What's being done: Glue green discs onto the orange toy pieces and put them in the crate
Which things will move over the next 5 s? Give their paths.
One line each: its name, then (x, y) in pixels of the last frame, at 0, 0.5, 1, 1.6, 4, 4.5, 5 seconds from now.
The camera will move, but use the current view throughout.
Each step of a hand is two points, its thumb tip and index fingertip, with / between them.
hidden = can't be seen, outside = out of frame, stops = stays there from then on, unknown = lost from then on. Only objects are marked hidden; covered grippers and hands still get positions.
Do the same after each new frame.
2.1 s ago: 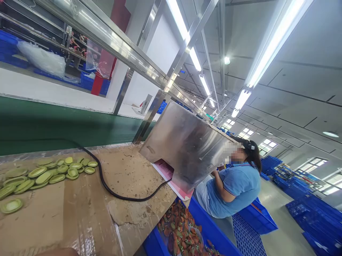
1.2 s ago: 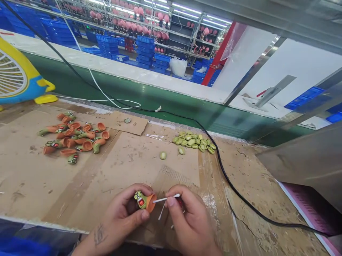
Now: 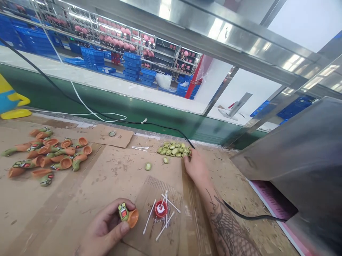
green oval disc: hidden (184, 178) (184, 179) (196, 198) hidden hidden hidden
pile of green discs: (174, 150) (174, 150) (174, 150) (174, 150) (174, 150) (168, 152) (166, 154)
right hand: (186, 156)/(187, 152) (190, 182)/(184, 183) (186, 183)/(182, 175) (200, 206)/(192, 198) (180, 145)/(183, 142) (179, 149)/(177, 147) (161, 145)/(161, 144)

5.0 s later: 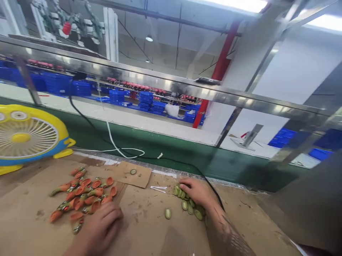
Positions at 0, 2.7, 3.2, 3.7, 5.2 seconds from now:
pile of green discs: (188, 200) hidden hidden (196, 210) (196, 210)
left hand: (120, 220)/(124, 226) (118, 211)/(116, 204) (116, 214)/(112, 211) (117, 207)/(117, 196) outside

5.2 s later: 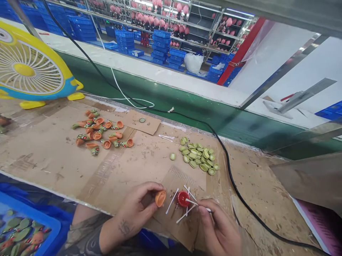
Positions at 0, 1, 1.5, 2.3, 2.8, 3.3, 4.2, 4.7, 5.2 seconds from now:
orange and green toy figure: (159, 198) (160, 200) (161, 195) (162, 196) (162, 193) (158, 189) (157, 195) (155, 189) (155, 189)
white cotton swab: (198, 205) (177, 201) (195, 200) (181, 199) (194, 197) (193, 200) (178, 195) (192, 198) (184, 196)
left hand: (160, 199)/(163, 190) (161, 200)/(167, 196) (160, 200)/(166, 189) (161, 201)/(166, 193) (159, 196)/(165, 184) (157, 194)/(162, 181) (159, 201)/(165, 190) (158, 197)/(157, 189) (159, 196)/(160, 187)
right hand: (199, 205)/(192, 204) (179, 201)/(174, 202) (196, 199)/(193, 200) (184, 199)/(179, 201) (196, 200)/(191, 200) (195, 201)/(190, 203) (180, 195)/(174, 197) (193, 196)/(189, 201) (188, 196)/(184, 197)

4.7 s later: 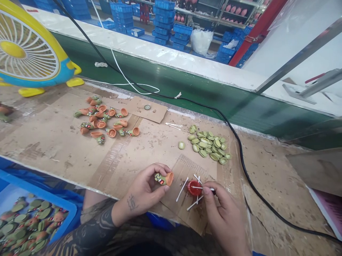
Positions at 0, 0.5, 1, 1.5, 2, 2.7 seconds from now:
white cotton swab: (203, 188) (196, 186) (184, 181) (203, 187) (199, 190) (199, 190)
green oval disc: hidden hidden hidden hidden (228, 167) (229, 182)
right hand: (205, 187)/(201, 190) (201, 187)/(196, 188) (187, 179)/(182, 187) (211, 184)/(207, 179) (228, 167)/(224, 171) (228, 184)/(223, 176)

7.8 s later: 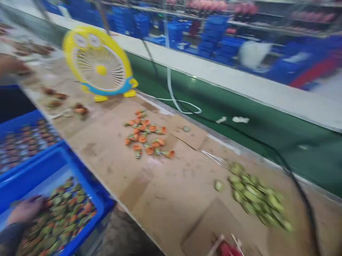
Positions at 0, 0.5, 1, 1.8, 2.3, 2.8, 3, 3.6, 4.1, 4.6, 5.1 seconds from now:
orange and green toy figure: hidden hidden hidden (200, 230) (203, 240) (205, 247) (205, 249) (205, 236) (201, 233) (203, 238) (199, 231)

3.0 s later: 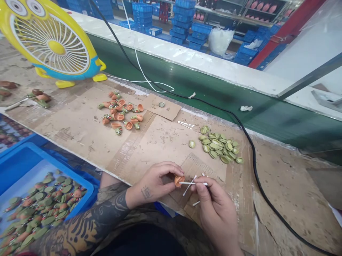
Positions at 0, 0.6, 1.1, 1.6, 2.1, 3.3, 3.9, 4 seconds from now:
orange and green toy figure: (178, 181) (178, 174) (176, 174) (177, 177) (174, 173) (175, 175) stops
white cotton swab: (193, 183) (215, 184) (216, 188) (196, 183) (213, 187) (195, 178) (205, 184) (213, 186)
left hand: (181, 184)/(184, 179) (179, 181)/(183, 170) (179, 182)/(184, 168) (180, 185)/(185, 172) (176, 178)/(178, 168) (180, 184)/(180, 174) (180, 179)/(177, 177) (179, 179)/(177, 177)
right hand: (199, 184)/(193, 185) (218, 185)/(214, 185) (218, 188)/(214, 188) (200, 183)/(194, 185) (216, 188)/(212, 188) (199, 180)/(194, 181) (209, 186)/(204, 183) (218, 188)/(214, 186)

